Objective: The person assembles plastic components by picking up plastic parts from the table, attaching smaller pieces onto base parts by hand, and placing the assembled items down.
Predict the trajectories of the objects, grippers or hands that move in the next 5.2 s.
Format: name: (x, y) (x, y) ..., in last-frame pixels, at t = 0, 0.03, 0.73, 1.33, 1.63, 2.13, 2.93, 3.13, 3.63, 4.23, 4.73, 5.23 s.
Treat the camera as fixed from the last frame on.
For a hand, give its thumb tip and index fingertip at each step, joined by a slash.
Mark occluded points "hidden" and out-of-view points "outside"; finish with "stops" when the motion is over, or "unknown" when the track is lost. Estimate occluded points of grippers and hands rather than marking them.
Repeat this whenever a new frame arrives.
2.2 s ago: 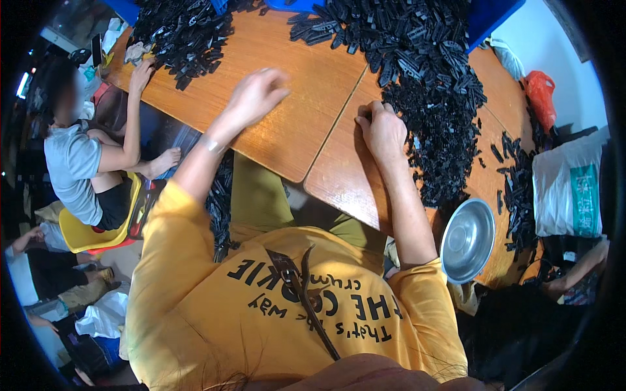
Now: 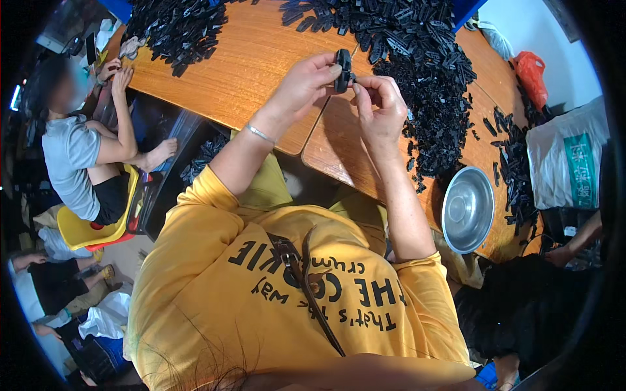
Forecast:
black oblong plastic base: (342, 71) (342, 69) (334, 90) (299, 109) hidden hidden hidden hidden hidden hidden hidden hidden
small black plastic insert: (353, 78) (352, 78) (342, 90) hidden hidden hidden hidden hidden hidden hidden hidden hidden
left hand: (340, 70)/(347, 59) (337, 67)/(346, 59) (340, 75)/(347, 83) (296, 113)/(304, 99) (198, 141)/(200, 135) (233, 83)/(233, 79) (314, 21)/(313, 12) (314, 30)/(314, 21) stops
right hand: (356, 86)/(361, 83) (356, 87)/(361, 83) (355, 98)/(352, 89) (310, 118)/(321, 109) (271, 253)/(261, 238) (402, 360)/(394, 324) outside/(352, 5) (293, 50)/(336, 31) outside (462, 54)/(469, 61) (430, 34)/(444, 46) (396, 36)/(418, 38)

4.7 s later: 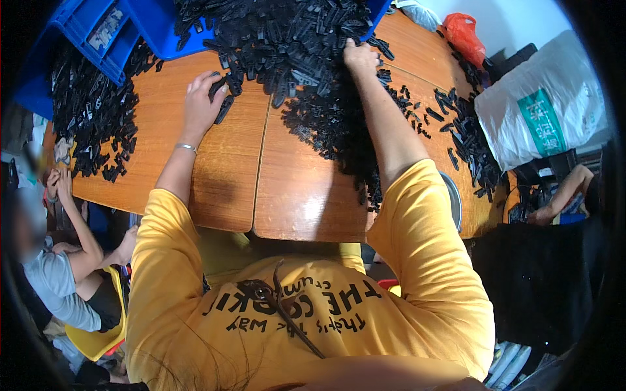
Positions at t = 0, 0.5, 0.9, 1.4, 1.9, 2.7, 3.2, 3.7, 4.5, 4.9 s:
black oblong plastic base: hidden hidden hidden (234, 122) (222, 150) (214, 160) (224, 163) (225, 173) hidden hidden
black oblong plastic base: hidden hidden hidden hidden (195, 154) (182, 167) stops
black oblong plastic base: hidden hidden hidden hidden (180, 179) (154, 207) stops
small black plastic insert: hidden hidden hidden hidden hidden (241, 166) (238, 166) (232, 176) hidden hidden
left hand: (225, 87)/(219, 78) (225, 85)/(220, 75) (227, 86)/(221, 74) (232, 111)/(227, 94) (220, 141)/(214, 125) (213, 165)/(207, 156) (231, 169)/(227, 156) (235, 176)/(234, 161) (175, 238)/(172, 228) (216, 133)/(210, 126)
right hand: (349, 40)/(367, 47) (312, 58)/(338, 50) (346, 100)/(363, 91) (292, 121)/(299, 104) (299, 135)/(298, 118) (249, 166)/(250, 162) (245, 171)/(246, 169) (241, 176)/(241, 175) (233, 186)/(234, 177) (247, 149)/(244, 146)

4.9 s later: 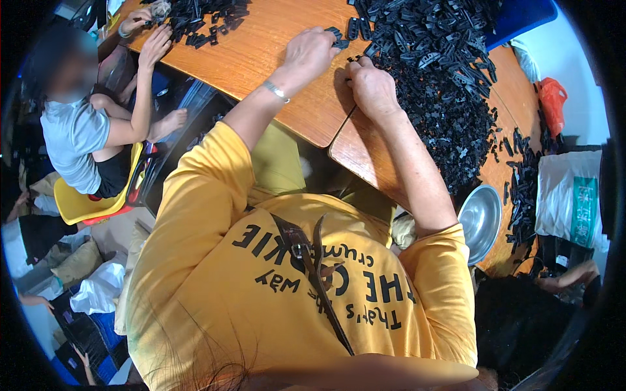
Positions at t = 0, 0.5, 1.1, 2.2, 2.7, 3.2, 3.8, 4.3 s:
black oblong plastic base: (335, 43) (342, 69) (336, 74) (335, 69) (336, 80) (339, 76) (333, 80) (261, 107)
left hand: (336, 50)/(332, 41) (334, 72)/(331, 64) (330, 76)/(327, 67) (342, 78)/(345, 64) (336, 71)/(343, 67) (335, 80)/(342, 63) (338, 88)/(340, 69) (260, 100)/(263, 86)
right hand: (357, 78)/(355, 75) (356, 85)/(368, 81) (358, 84)/(366, 80) (356, 82)/(361, 79) (355, 77)/(360, 75) (351, 81)/(359, 81) (329, 96)/(346, 94) (294, 117)/(308, 115)

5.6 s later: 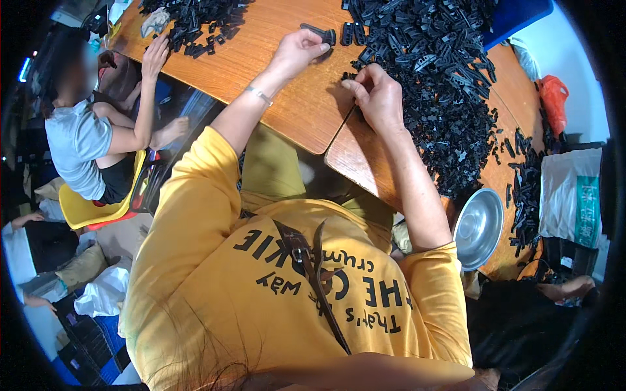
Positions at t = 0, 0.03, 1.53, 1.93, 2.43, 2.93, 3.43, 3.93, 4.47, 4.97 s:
black oblong plastic base: (323, 47) (326, 52) (332, 83) (339, 74) hidden hidden hidden hidden hidden hidden
black oblong plastic base: (314, 30) (314, 30) (314, 30) (314, 30) (314, 30) (313, 31) (320, 39) (338, 50) (330, 64) hidden
left hand: (325, 47)/(322, 45) (326, 48)/(324, 48) (337, 61)/(346, 72) (339, 80)/(346, 67) (229, 106)/(233, 95) (308, 31)/(313, 22) (311, 37)/(320, 41) (333, 57)/(341, 38) (335, 73)/(339, 58) (234, 127)/(237, 113)
right hand: (348, 87)/(358, 82) (348, 84)/(357, 81) (358, 88)/(356, 84) (340, 86)/(354, 76) (366, 72)/(364, 65) (349, 81)/(344, 81) (336, 77)/(350, 75) (349, 52)/(356, 51) (329, 79)/(344, 76) (338, 94)/(342, 91)

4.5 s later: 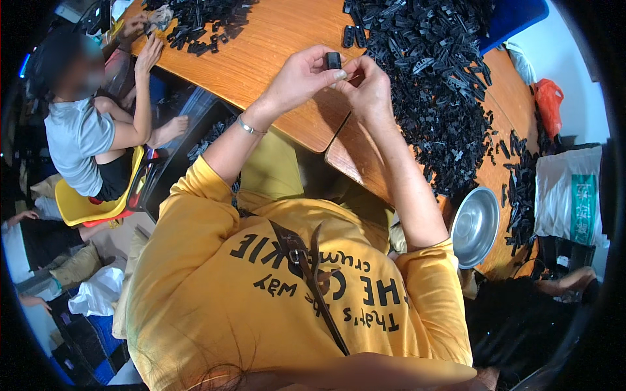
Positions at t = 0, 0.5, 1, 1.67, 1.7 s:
left hand: (338, 72)/(342, 59) (238, 124)/(241, 110) (347, 35)/(356, 32) (348, 44)/(355, 38) (349, 44)/(356, 38)
right hand: (332, 79)/(346, 76) (340, 93)/(344, 91) (363, 74)/(364, 70) (371, 54)/(376, 55) (371, 54)/(376, 55)

